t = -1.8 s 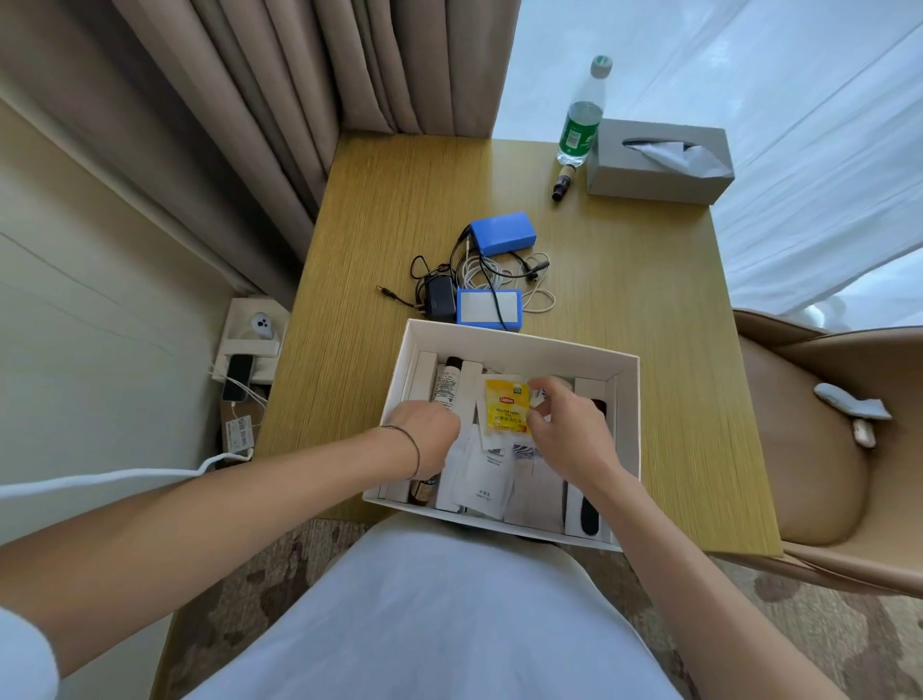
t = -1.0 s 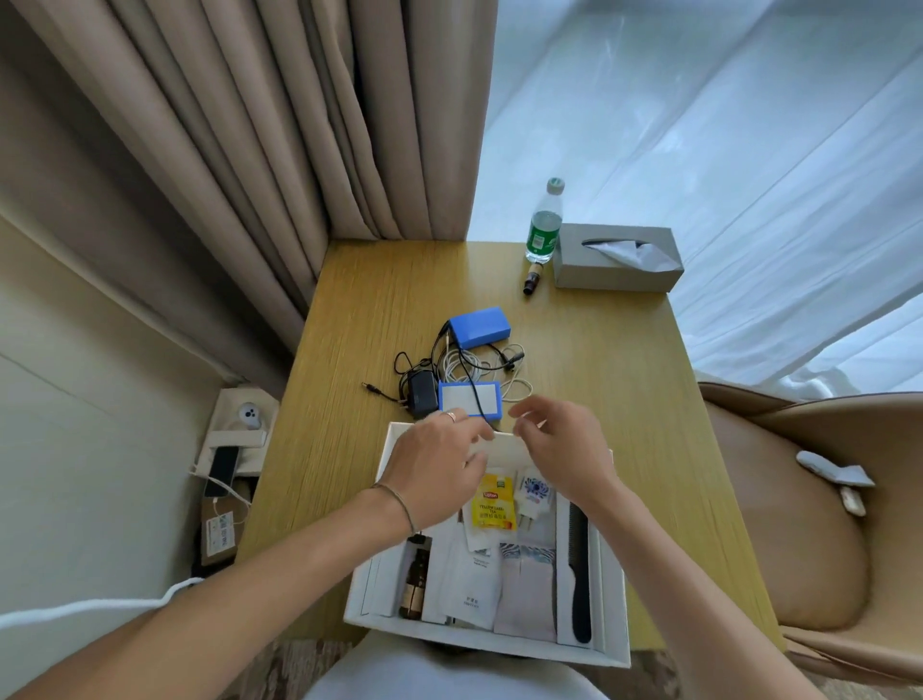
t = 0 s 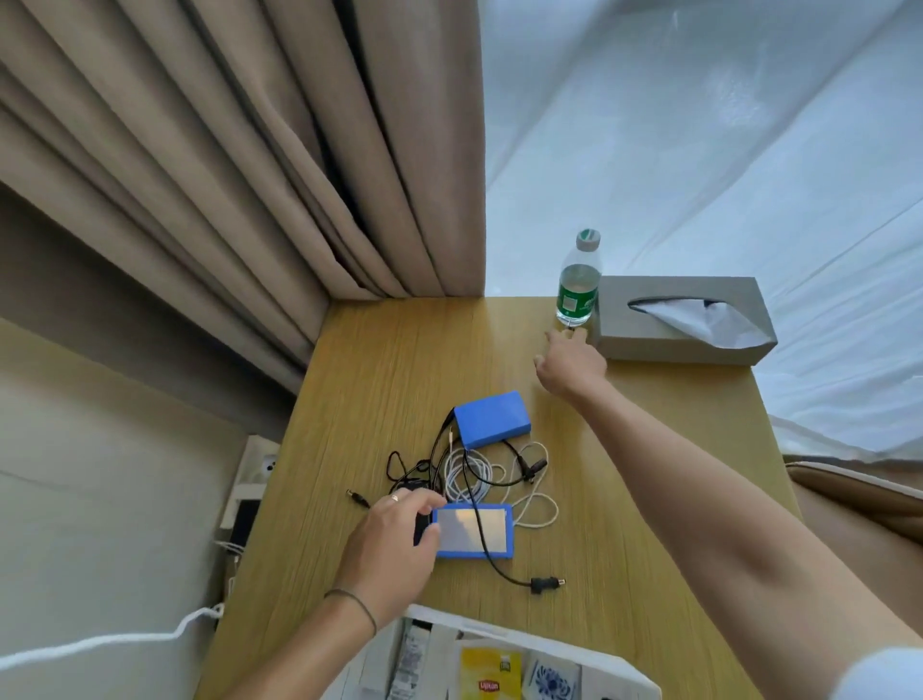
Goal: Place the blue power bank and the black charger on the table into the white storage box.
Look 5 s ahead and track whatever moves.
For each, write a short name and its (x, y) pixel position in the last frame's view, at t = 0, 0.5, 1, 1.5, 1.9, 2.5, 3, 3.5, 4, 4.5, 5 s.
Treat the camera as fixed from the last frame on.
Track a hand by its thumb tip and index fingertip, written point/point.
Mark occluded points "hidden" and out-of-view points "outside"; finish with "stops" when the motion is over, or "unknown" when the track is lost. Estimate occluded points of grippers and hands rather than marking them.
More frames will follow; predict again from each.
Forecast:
small brown bottle: (568, 335) (534, 368) (526, 489) (538, 539) (513, 632) outside outside stops
blue power bank: (492, 419) (492, 419) (491, 422) (497, 418) (483, 387) (320, 465) (285, 560) (275, 670) outside outside (463, 684)
left hand: (432, 514)/(445, 497) (430, 519)/(440, 501) (480, 450)/(475, 406) (497, 445)/(483, 404) (495, 432)/(461, 383) (332, 494)/(306, 470) (286, 610)/(261, 558) outside/(264, 661) outside outside outside
right hand: (540, 355)/(555, 333) (539, 377)/(542, 372) (504, 458)/(530, 477) (513, 519)/(548, 535) (484, 619)/(519, 638) outside outside outside outside outside (462, 693)/outside

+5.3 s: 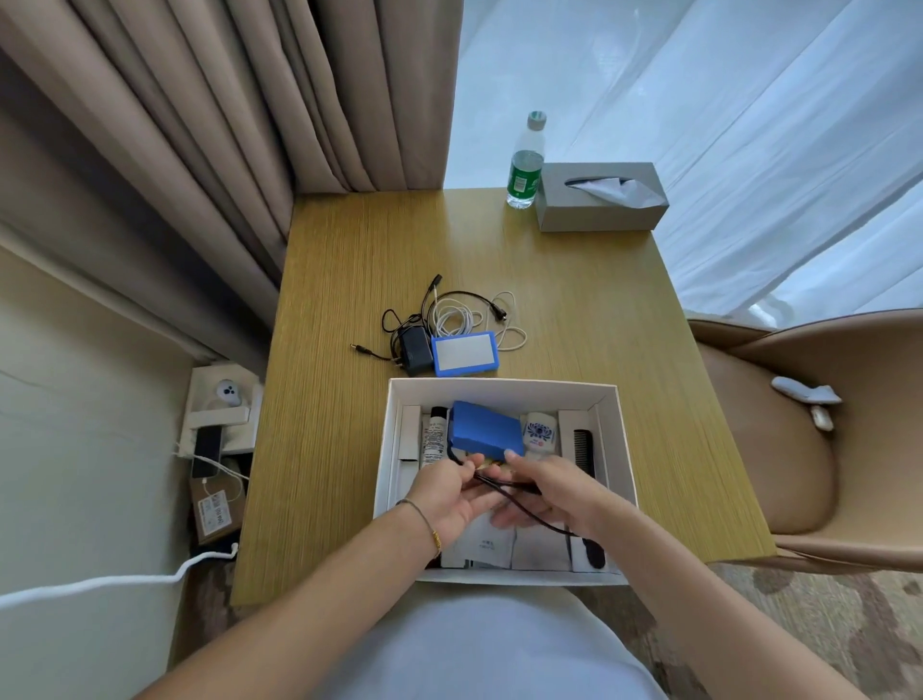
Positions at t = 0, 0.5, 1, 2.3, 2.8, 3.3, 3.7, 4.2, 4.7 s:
blue power bank with white label: (466, 354) (466, 354) (466, 354) (474, 352) (476, 349) (484, 254) (445, 276) (483, 441) (517, 529)
left hand: (470, 468)/(487, 464) (473, 475)/(477, 491) (496, 468)/(493, 470) (471, 358)/(477, 329) (473, 364)/(477, 328) (507, 272)/(478, 223) (456, 285)/(424, 246) (473, 491)/(455, 412) (496, 557)/(490, 496)
right hand: (501, 453)/(495, 493) (537, 451)/(542, 460) (538, 417)/(530, 413) (553, 349)/(539, 337) (554, 347)/(541, 336) (525, 331)/(501, 331) (493, 265)/(461, 282) (528, 300)/(509, 308) (546, 423)/(531, 427)

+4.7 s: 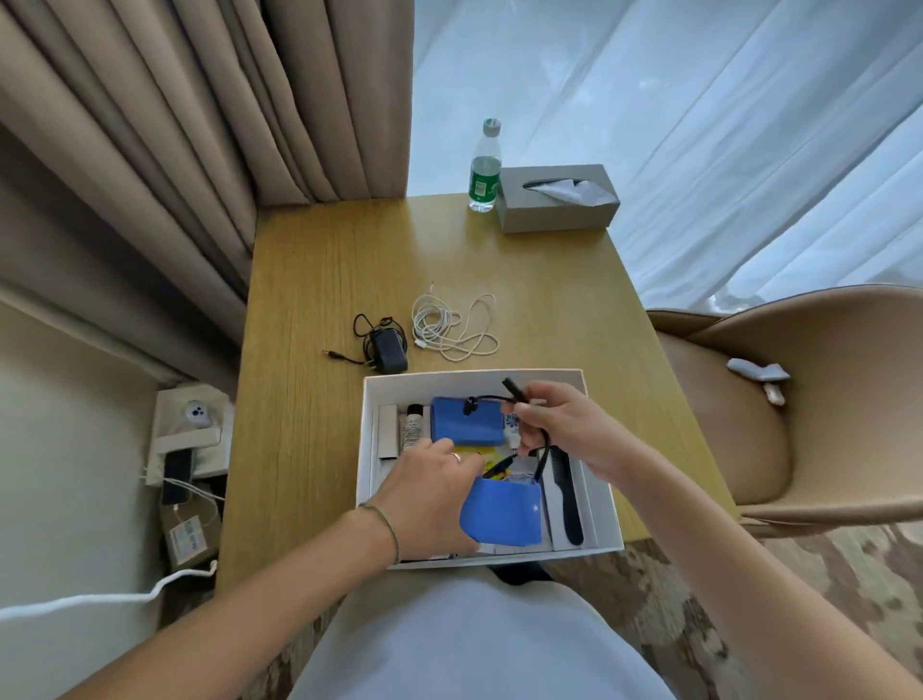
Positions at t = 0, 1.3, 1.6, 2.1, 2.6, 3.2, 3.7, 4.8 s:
black charger: (388, 349) (388, 349) (388, 349) (388, 349) (391, 347) (397, 326) (380, 321) (267, 372)
left hand: (479, 539)/(469, 482) (474, 519)/(482, 486) (465, 494)/(475, 477) (398, 353)/(413, 350) (384, 344)/(377, 326) (406, 323)/(385, 315) (371, 284)/(399, 302) (207, 316)/(245, 374)
right hand: (518, 407)/(504, 412) (505, 428)/(489, 419) (507, 450)/(485, 413) (475, 352)/(450, 353) (460, 317)/(442, 318) (469, 316)/(450, 314) (438, 316)/(427, 278) (337, 422)/(369, 427)

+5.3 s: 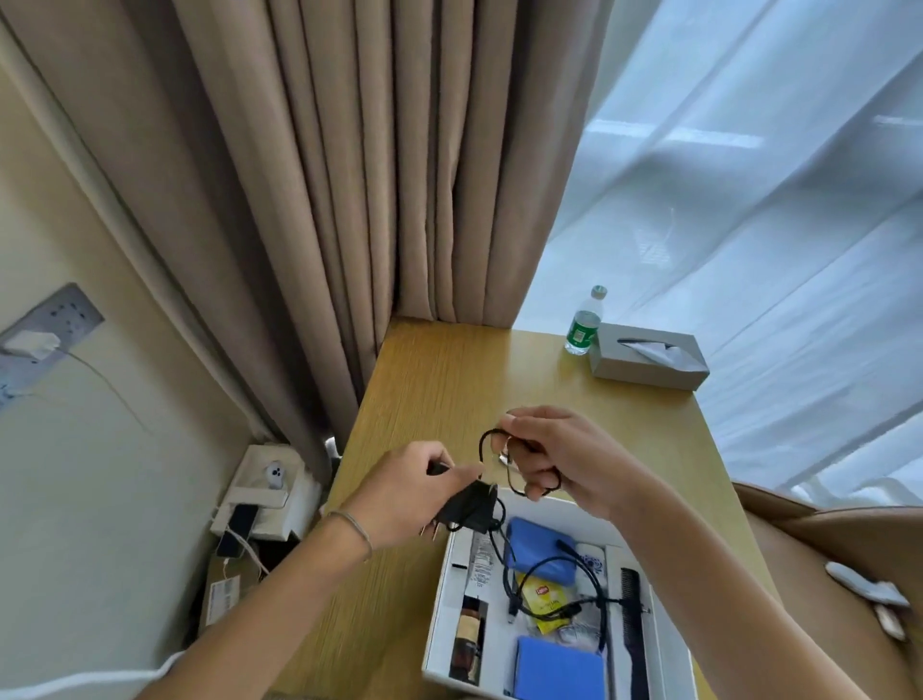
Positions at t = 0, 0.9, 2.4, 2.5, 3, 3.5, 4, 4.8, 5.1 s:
black charger: (464, 501) (488, 528) (471, 461) (483, 494) (503, 514) (512, 533) (565, 555) (566, 607) (563, 608)
left hand: (483, 459)/(454, 485) (519, 486)/(495, 502) (465, 410)/(481, 442) (492, 439)/(500, 473) (505, 474)/(484, 492) (514, 512)/(534, 533) (506, 546)/(514, 561) (469, 545)/(478, 556) (485, 539)/(495, 552)
right hand: (499, 423)/(499, 450) (527, 470)/(537, 498) (494, 547)/(500, 587) (515, 546)/(521, 575) (546, 511)/(549, 548) (546, 531)/(545, 527) (574, 533)/(564, 510) (563, 623)/(554, 579) (557, 616)/(546, 573)

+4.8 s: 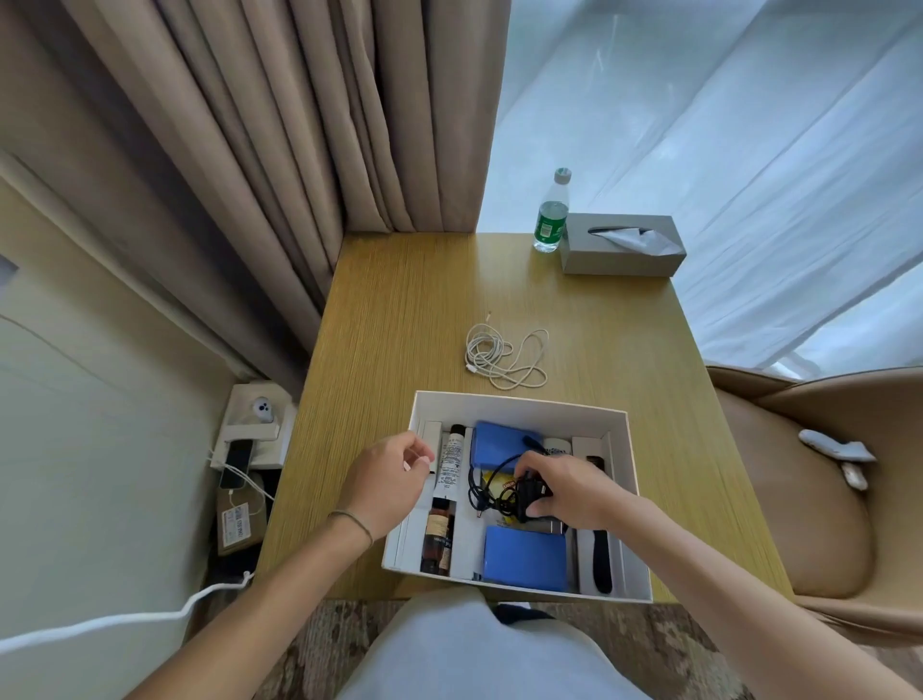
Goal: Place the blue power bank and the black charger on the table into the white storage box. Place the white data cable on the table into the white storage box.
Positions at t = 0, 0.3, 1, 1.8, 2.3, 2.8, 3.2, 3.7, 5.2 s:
white data cable: (503, 355) (503, 355) (503, 355) (516, 350) (515, 316) (510, 364) (509, 394) (506, 463) (468, 531)
yellow tea pouch: (509, 496) (509, 496) (509, 496) (509, 496) (509, 496) (509, 496) hidden hidden (494, 485)
left hand: (423, 451)/(432, 460) (436, 444)/(446, 454) (494, 352)/(504, 359) (500, 343)/(495, 348) (502, 309)/(505, 323) (523, 333)/(512, 355) (511, 355)/(523, 378) (471, 423)/(484, 430) (420, 471)/(386, 501)
right hand: (527, 511)/(518, 473) (520, 506)/(510, 468) (560, 342)/(545, 341) (568, 343)/(557, 342) (544, 314)/(534, 290) (519, 314)/(537, 251) (527, 348)/(486, 356) (519, 422)/(503, 437) (618, 477)/(651, 502)

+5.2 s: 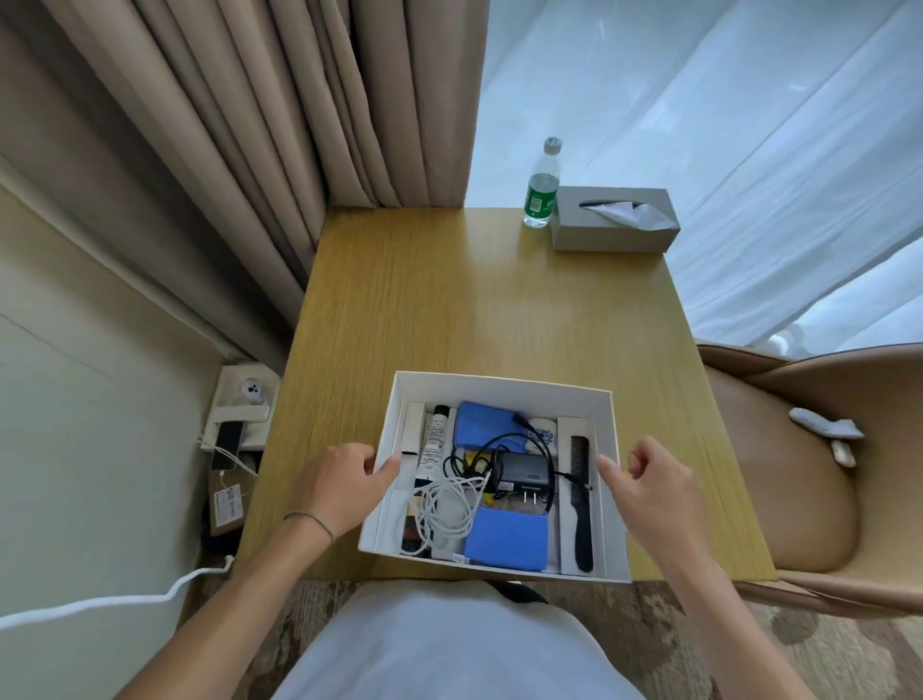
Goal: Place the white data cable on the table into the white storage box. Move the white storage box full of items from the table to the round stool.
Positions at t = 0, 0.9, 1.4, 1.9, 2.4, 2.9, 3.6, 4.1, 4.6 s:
white storage box: (498, 476) (491, 436) (517, 494) outside outside outside hidden hidden hidden
small brown bottle: (415, 522) (404, 472) (409, 481) (474, 611) outside outside hidden hidden hidden
blue power bank: (490, 427) (493, 388) (533, 437) (645, 659) outside hidden hidden hidden hidden
blue power bank with white label: (508, 538) (499, 501) (487, 561) outside outside outside hidden hidden hidden
black charger: (522, 473) (522, 437) (542, 504) outside outside outside hidden hidden hidden
white data cable: (446, 512) (440, 460) (429, 485) outside outside hidden hidden hidden hidden
yellow tea pouch: (477, 465) (476, 424) (499, 466) (586, 673) outside outside hidden hidden hidden
left hand: (399, 452)/(364, 483) (380, 398)/(356, 425) (403, 396)/(367, 408) (512, 557)/(464, 558) outside unknown
right hand: (599, 457)/(632, 482) (616, 430)/(627, 474) (637, 561)/(629, 618) outside unknown

